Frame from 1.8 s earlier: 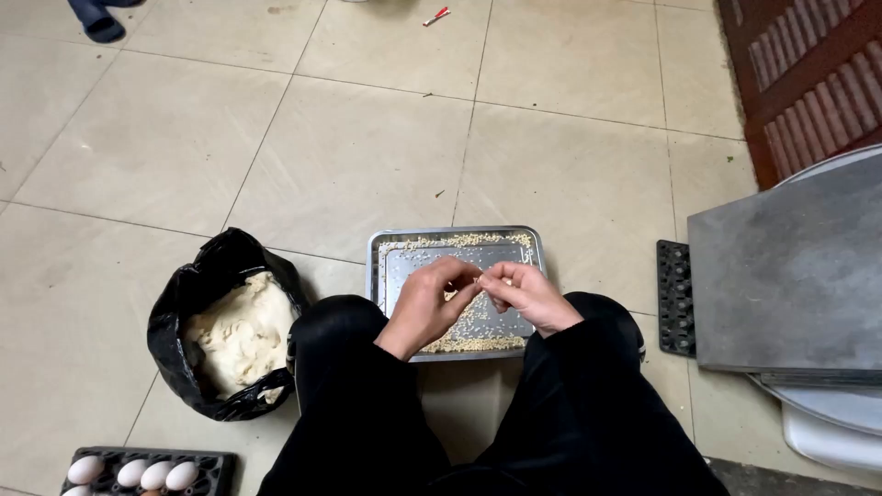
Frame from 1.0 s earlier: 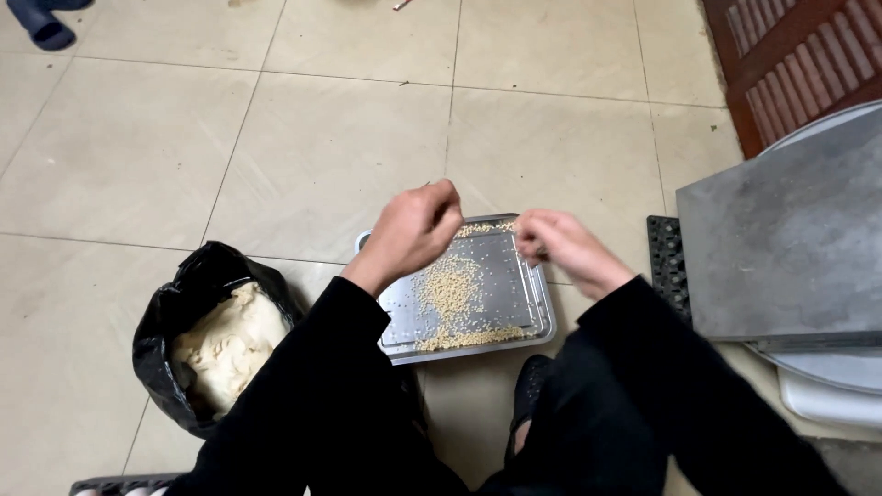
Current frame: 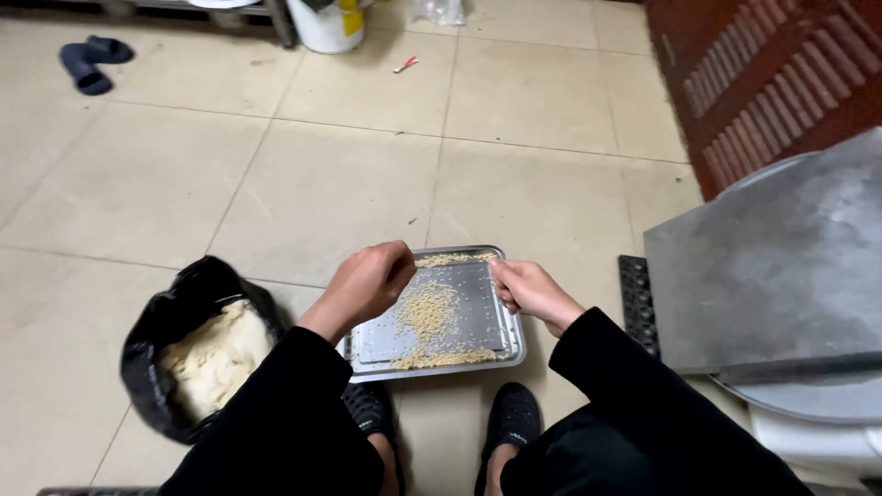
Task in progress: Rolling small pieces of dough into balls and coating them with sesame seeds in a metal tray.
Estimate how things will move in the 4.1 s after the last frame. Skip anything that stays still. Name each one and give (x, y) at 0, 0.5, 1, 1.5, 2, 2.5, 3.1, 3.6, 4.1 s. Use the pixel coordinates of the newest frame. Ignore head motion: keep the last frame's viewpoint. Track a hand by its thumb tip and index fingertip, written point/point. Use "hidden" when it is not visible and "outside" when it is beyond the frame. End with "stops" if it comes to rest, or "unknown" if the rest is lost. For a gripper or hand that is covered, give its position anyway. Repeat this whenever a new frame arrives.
left hand: (412, 270)/(406, 272) (416, 274)/(401, 288) (429, 268)/(408, 286) (447, 279)/(450, 260) (462, 271)/(456, 269) (424, 258)/(413, 262) (438, 271)/(427, 275) (442, 260)/(428, 268) (437, 251)/(421, 262)
right hand: (491, 260)/(497, 286) (464, 238)/(473, 274) (488, 249)/(493, 282) (468, 267)/(469, 272) (469, 261)/(469, 272) (461, 243)/(465, 262) (453, 241)/(459, 258) (460, 232)/(460, 260) (476, 244)/(479, 255)

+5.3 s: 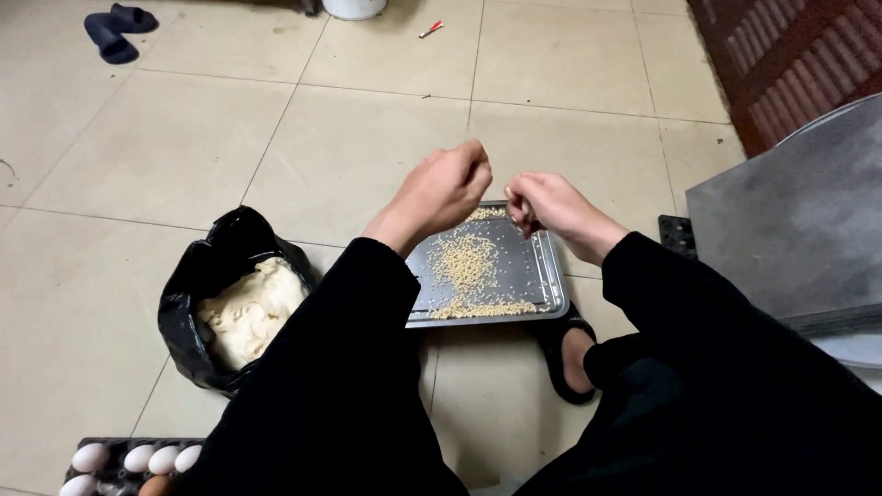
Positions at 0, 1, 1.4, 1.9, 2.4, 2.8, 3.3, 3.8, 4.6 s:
small piece of pale dough: (526, 209) (496, 189) (499, 190) (499, 189) (500, 188) (501, 190) (501, 190) (501, 189) (506, 182)
left hand: (491, 168)/(484, 179) (485, 189)/(491, 174) (495, 192)/(491, 193) (490, 185)/(486, 190) (489, 201)/(494, 186) (493, 194)/(491, 194) (494, 194)/(485, 198) (493, 201)/(494, 187) (499, 190)/(497, 186)

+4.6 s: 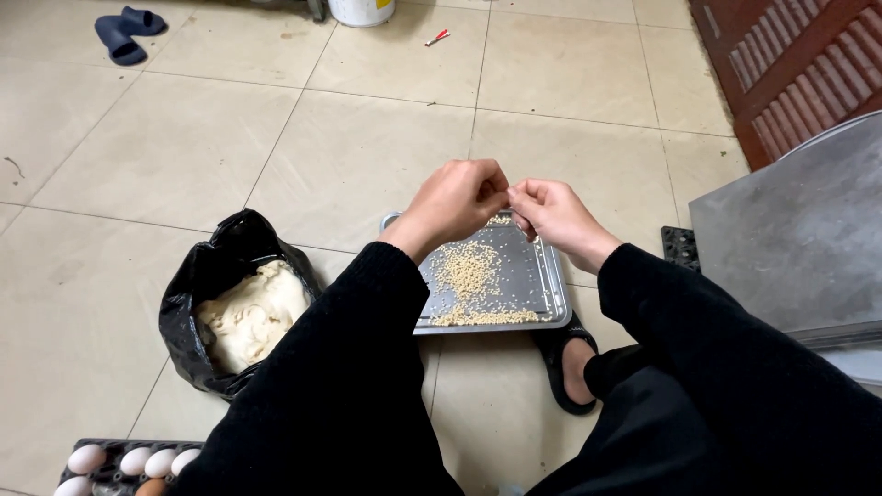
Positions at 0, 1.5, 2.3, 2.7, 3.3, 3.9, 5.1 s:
left hand: (502, 201)/(500, 196) (505, 208)/(481, 218) (499, 202)/(480, 215) (498, 209)/(497, 199) (501, 197)/(486, 202) (490, 203)/(491, 194) (504, 194)/(486, 209)

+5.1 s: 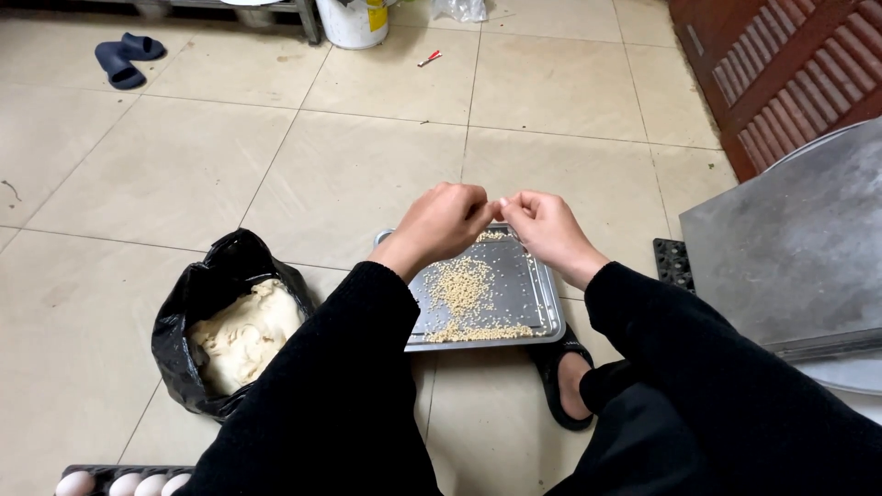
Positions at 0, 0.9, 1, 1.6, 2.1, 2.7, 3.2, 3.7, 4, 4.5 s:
small piece of pale dough: (500, 204) (497, 212) (501, 215) hidden hidden hidden (509, 209) (511, 227) (513, 238) (493, 217)
left hand: (492, 211)/(476, 226) (491, 216)/(486, 215) (491, 209)/(489, 212) (492, 211)/(475, 228) (496, 234)/(491, 223) (490, 228)/(493, 216) (490, 214)/(483, 212) (490, 200)/(466, 225) (488, 200)/(482, 208) (484, 216)/(477, 218)
right hand: (503, 202)/(501, 221) (501, 211)/(503, 222) (505, 204)/(504, 220) (510, 196)/(506, 220) (516, 208)/(510, 184) (493, 211)/(497, 182) (515, 194)/(501, 193) (514, 200)/(498, 219) (502, 193)/(484, 233) (494, 215)/(493, 228)

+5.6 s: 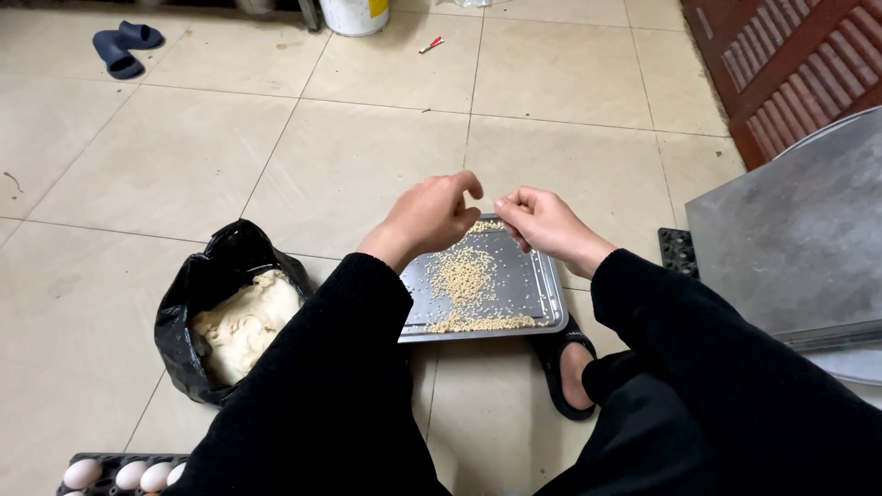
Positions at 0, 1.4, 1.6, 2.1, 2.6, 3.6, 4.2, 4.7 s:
left hand: (474, 214)/(476, 199) (477, 193)/(470, 201) (480, 200)/(469, 208) (484, 201)/(460, 217) (483, 196)/(458, 219) (487, 206)/(487, 210) (486, 215)/(473, 227) (487, 226)/(469, 232)
right hand: (498, 205)/(501, 218) (498, 199)/(500, 208) (501, 185)/(498, 216) (494, 182)/(493, 213) (499, 192)/(496, 213) (498, 201)/(499, 218) (490, 207)/(485, 211) (489, 207)/(484, 217)

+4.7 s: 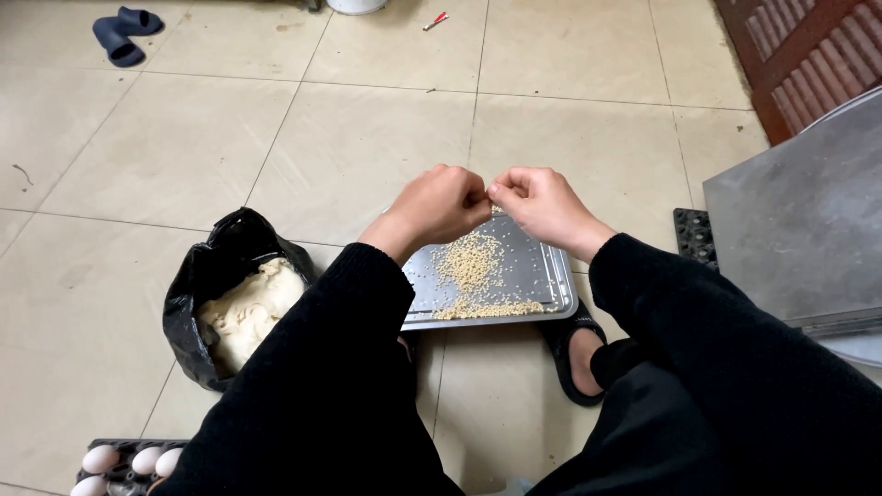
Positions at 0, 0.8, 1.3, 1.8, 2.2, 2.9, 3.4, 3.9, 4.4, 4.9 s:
small piece of pale dough: (489, 192) hidden hidden hidden hidden (500, 180) (498, 180) (508, 180) (518, 180) (493, 183)
left hand: (491, 210)/(472, 217) (485, 197)/(466, 209) (490, 201)/(471, 210) (487, 173)/(467, 192) (490, 184)/(472, 197) (489, 189)/(490, 175) (493, 182)/(484, 187) (484, 185)/(480, 193) (491, 189)/(473, 203) (487, 197)/(488, 185)
right hand: (492, 191)/(487, 201) (504, 162)/(507, 206) (503, 176)/(502, 198) (503, 171)/(507, 198) (505, 174)/(511, 191) (506, 179)/(507, 188) (499, 182)/(502, 193) (511, 169)/(514, 192) (516, 160)/(516, 196) (496, 185)/(495, 197)

